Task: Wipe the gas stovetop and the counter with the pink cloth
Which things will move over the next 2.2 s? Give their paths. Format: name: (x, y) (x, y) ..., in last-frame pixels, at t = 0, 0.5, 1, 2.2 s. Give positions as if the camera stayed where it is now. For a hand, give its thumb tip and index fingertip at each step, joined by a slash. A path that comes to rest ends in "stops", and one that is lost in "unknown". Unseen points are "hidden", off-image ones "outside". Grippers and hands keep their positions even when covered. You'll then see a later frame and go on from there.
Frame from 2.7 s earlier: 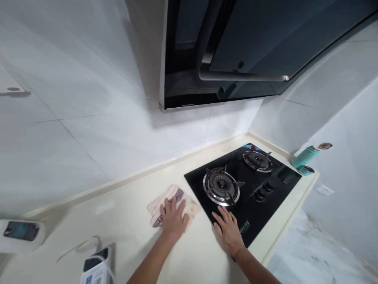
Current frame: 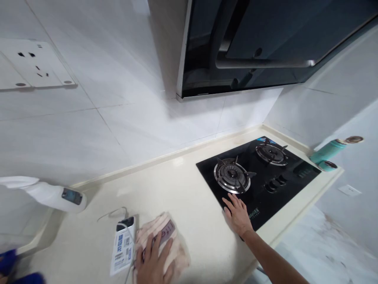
pink cloth with purple stripe: (162, 246) (181, 245) (199, 244) (167, 235)

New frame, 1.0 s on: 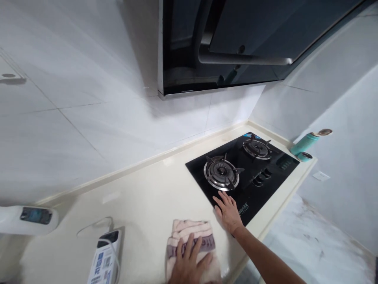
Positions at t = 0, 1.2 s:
pink cloth with purple stripe: (192, 248) (158, 244)
left hand: (207, 275)/(212, 255) (171, 251)/(171, 235)

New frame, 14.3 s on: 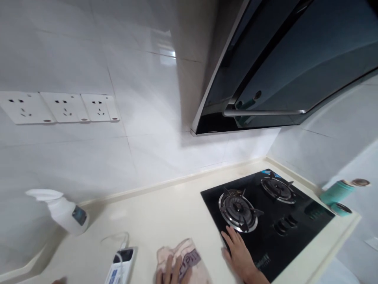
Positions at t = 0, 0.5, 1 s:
pink cloth with purple stripe: hidden (183, 226) (180, 211)

